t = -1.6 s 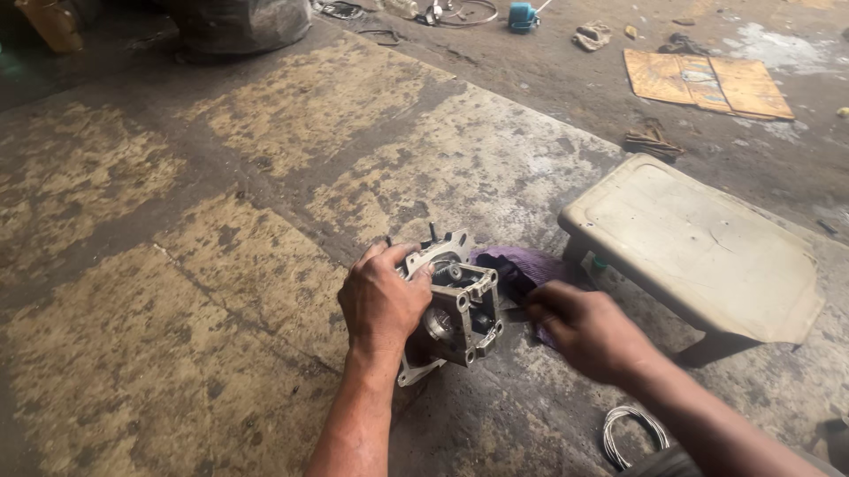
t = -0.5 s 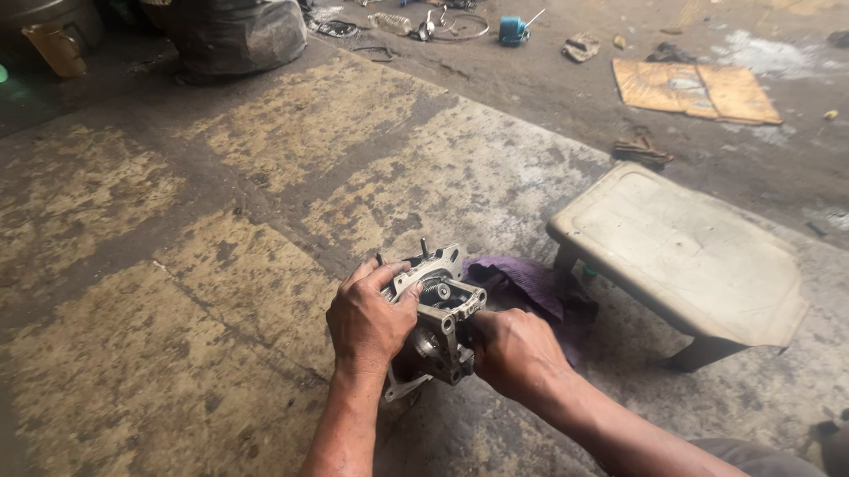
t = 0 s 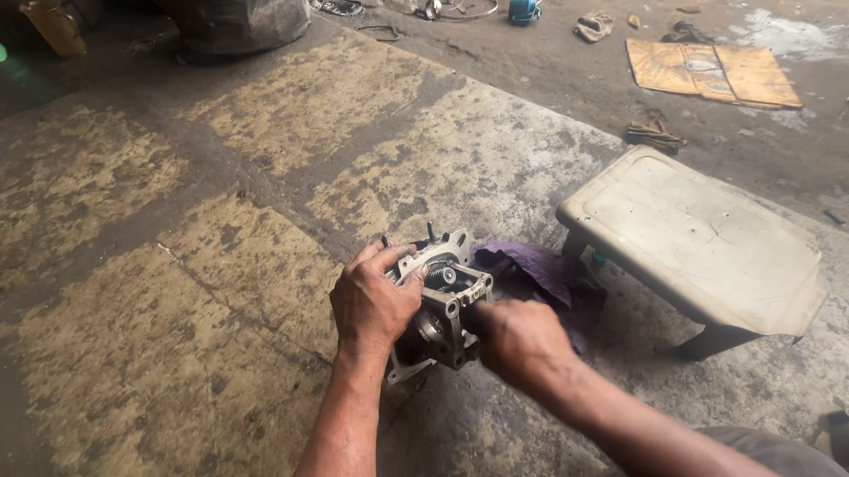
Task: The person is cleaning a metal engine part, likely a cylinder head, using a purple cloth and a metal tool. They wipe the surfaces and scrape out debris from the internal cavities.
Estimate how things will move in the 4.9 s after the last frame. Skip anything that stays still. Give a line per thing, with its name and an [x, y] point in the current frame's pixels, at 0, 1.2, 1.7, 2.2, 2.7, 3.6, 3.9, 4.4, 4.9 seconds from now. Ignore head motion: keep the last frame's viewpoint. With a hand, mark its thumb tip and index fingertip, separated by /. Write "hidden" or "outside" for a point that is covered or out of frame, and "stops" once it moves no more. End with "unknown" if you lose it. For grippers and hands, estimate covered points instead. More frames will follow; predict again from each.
metal cylinder head: [438, 305] [430, 305] [428, 306] [426, 308] [424, 309] [422, 306] stops
left hand: [424, 270]/[410, 247] [413, 275]/[401, 257] [407, 274]/[396, 256] [408, 276]/[394, 256] [408, 279]/[392, 260] [405, 275]/[392, 260] [409, 275]/[395, 255] [404, 272]/[390, 255] [408, 276]/[395, 262]
right hand: [487, 321]/[481, 331] [471, 326]/[464, 328] [468, 317]/[468, 320] [463, 321]/[467, 328] [463, 311]/[466, 329] [464, 317]/[463, 327] [457, 332]/[456, 340] [449, 329]/[441, 323] [458, 339]/[461, 337]

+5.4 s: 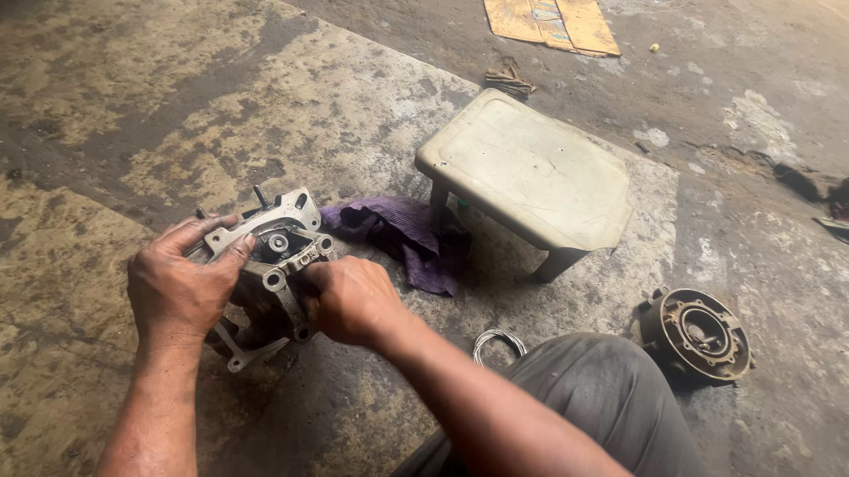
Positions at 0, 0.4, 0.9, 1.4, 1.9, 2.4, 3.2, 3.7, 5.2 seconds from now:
flat metal scraper blade: hidden hidden [382, 229] [364, 235] [337, 251] hidden hidden hidden hidden
left hand: [249, 239]/[232, 223] [246, 240]/[223, 217] [240, 232]/[221, 214] [231, 235]/[214, 220] [234, 237]/[216, 222] [232, 241]/[214, 225] [228, 245]/[210, 231] [233, 235]/[213, 222] [239, 228]/[222, 214]
right hand: [312, 284]/[316, 297] [307, 301]/[312, 297] [409, 231]/[399, 228] [391, 234]/[379, 226] [313, 274]/[320, 277] [308, 276]/[323, 289] [324, 273]/[324, 292] [317, 277]/[328, 284] [315, 284]/[330, 287]

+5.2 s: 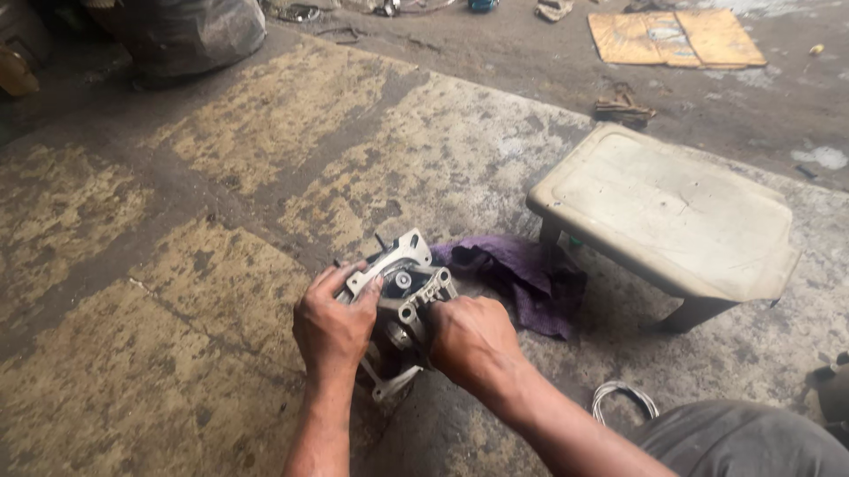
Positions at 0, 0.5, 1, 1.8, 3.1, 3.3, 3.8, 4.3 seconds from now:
metal cylinder head: [398, 313] [400, 315] [389, 320] [387, 310] [383, 322] [390, 320] [400, 320] [397, 308]
purple cloth: [519, 278] [519, 278] [502, 278] [490, 329] [459, 334] [474, 342] [478, 373] [466, 335]
left hand: [375, 281]/[362, 268] [378, 282]/[361, 269] [352, 287]/[338, 277] [365, 281]/[351, 269] [363, 290]/[350, 284] [372, 288]/[359, 278] [378, 286]/[360, 273] [379, 278]/[362, 262]
right hand: [435, 333]/[447, 337] [441, 340]/[446, 342] [524, 314]/[543, 298] [452, 368]/[425, 305] [443, 379]/[420, 338] [443, 399]/[425, 343] [443, 334]/[436, 336] [427, 395]/[440, 383]

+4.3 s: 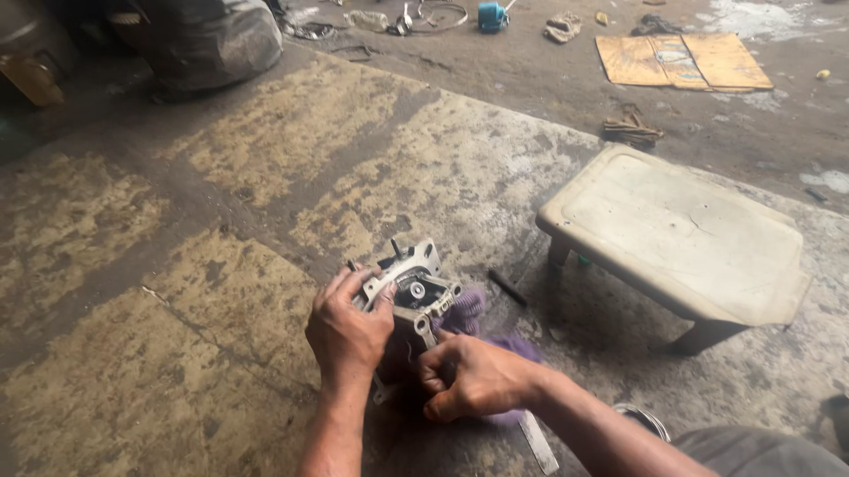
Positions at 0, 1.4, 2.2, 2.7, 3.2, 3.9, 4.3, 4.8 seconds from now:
purple cloth: [480, 344] [589, 395] [484, 319] [571, 374] [561, 374] [479, 365] [527, 332] [486, 367]
right hand: [437, 404]/[450, 393] [663, 326]/[615, 314] [479, 371]/[445, 314] [575, 294]/[582, 280] [542, 291]/[538, 267] [464, 354]/[452, 326] [514, 296]/[492, 258] [484, 334]/[449, 267]

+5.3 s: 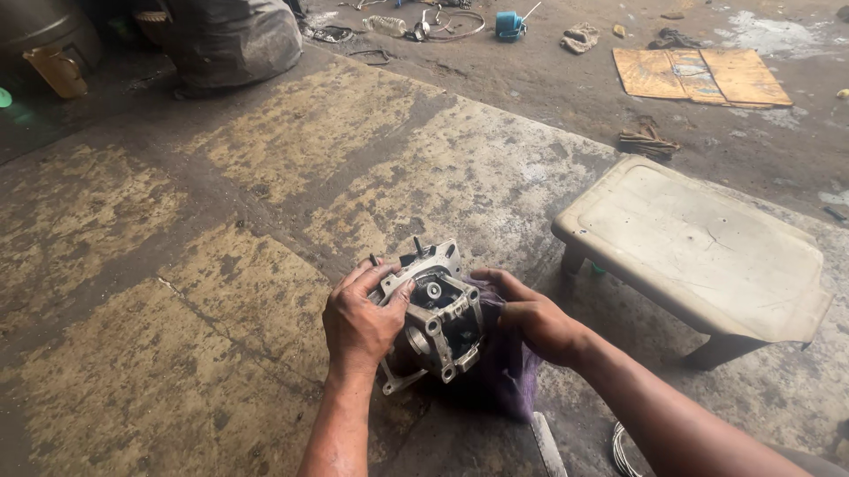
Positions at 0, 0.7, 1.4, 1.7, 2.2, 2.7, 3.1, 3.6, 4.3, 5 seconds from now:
metal cylinder head: [428, 317] [431, 322] [406, 316] [403, 311] [392, 311] [393, 309] [408, 304] stops
purple cloth: [504, 360] [538, 362] [560, 331] [586, 349] stops
flat metal scraper blade: [548, 445] [548, 445] [548, 445] [538, 450] [532, 421] [427, 304] [448, 323] [457, 319] [458, 330] [450, 329]
left hand: [409, 287]/[397, 271] [407, 290]/[390, 273] [384, 287]/[364, 275] [383, 288]/[365, 273] [369, 285]/[351, 271] [369, 285]/[349, 272] [397, 289]/[379, 272] stops
right hand: [494, 318]/[468, 275] [551, 337]/[515, 310] [552, 389]/[576, 360] [522, 427]/[530, 386] [515, 385]/[520, 388] [460, 304]/[462, 318] [474, 326]/[461, 328] [480, 325]/[463, 318] [473, 339]/[463, 318] [477, 337]/[466, 327]

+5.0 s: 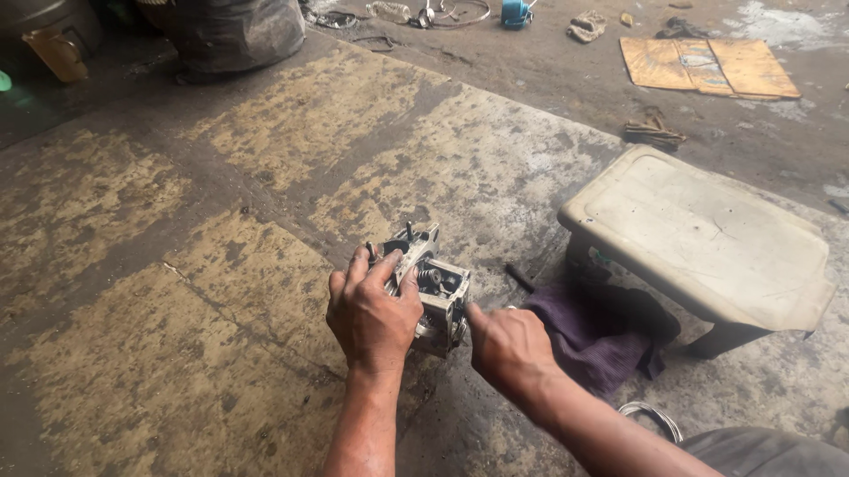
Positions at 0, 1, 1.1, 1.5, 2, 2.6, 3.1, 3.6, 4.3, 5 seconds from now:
metal cylinder head: [423, 290] [429, 291] [426, 291] [425, 291] [432, 300] [448, 289] [458, 295] [470, 297] [442, 310] [443, 317]
flat metal scraper blade: [463, 313] [469, 315] [466, 313] [468, 313] [485, 331] [480, 323] [474, 324] [481, 327] [464, 324] [512, 308]
left hand: [413, 274]/[394, 255] [414, 274]/[395, 253] [414, 275]/[396, 253] [413, 274]/[393, 255] [430, 291]/[374, 221] [471, 283]/[404, 255] [478, 292]/[413, 265] [483, 295]/[424, 262] [455, 298]/[397, 276] [433, 330]/[396, 274]
right hand: [487, 323]/[475, 313] [474, 310]/[478, 312] [473, 312]/[475, 319] [478, 315]/[488, 329] [496, 336]/[487, 338] [495, 318]/[492, 329] [474, 319]/[474, 315] [491, 325]/[492, 334] [458, 330]/[458, 341] [529, 311]/[525, 320]

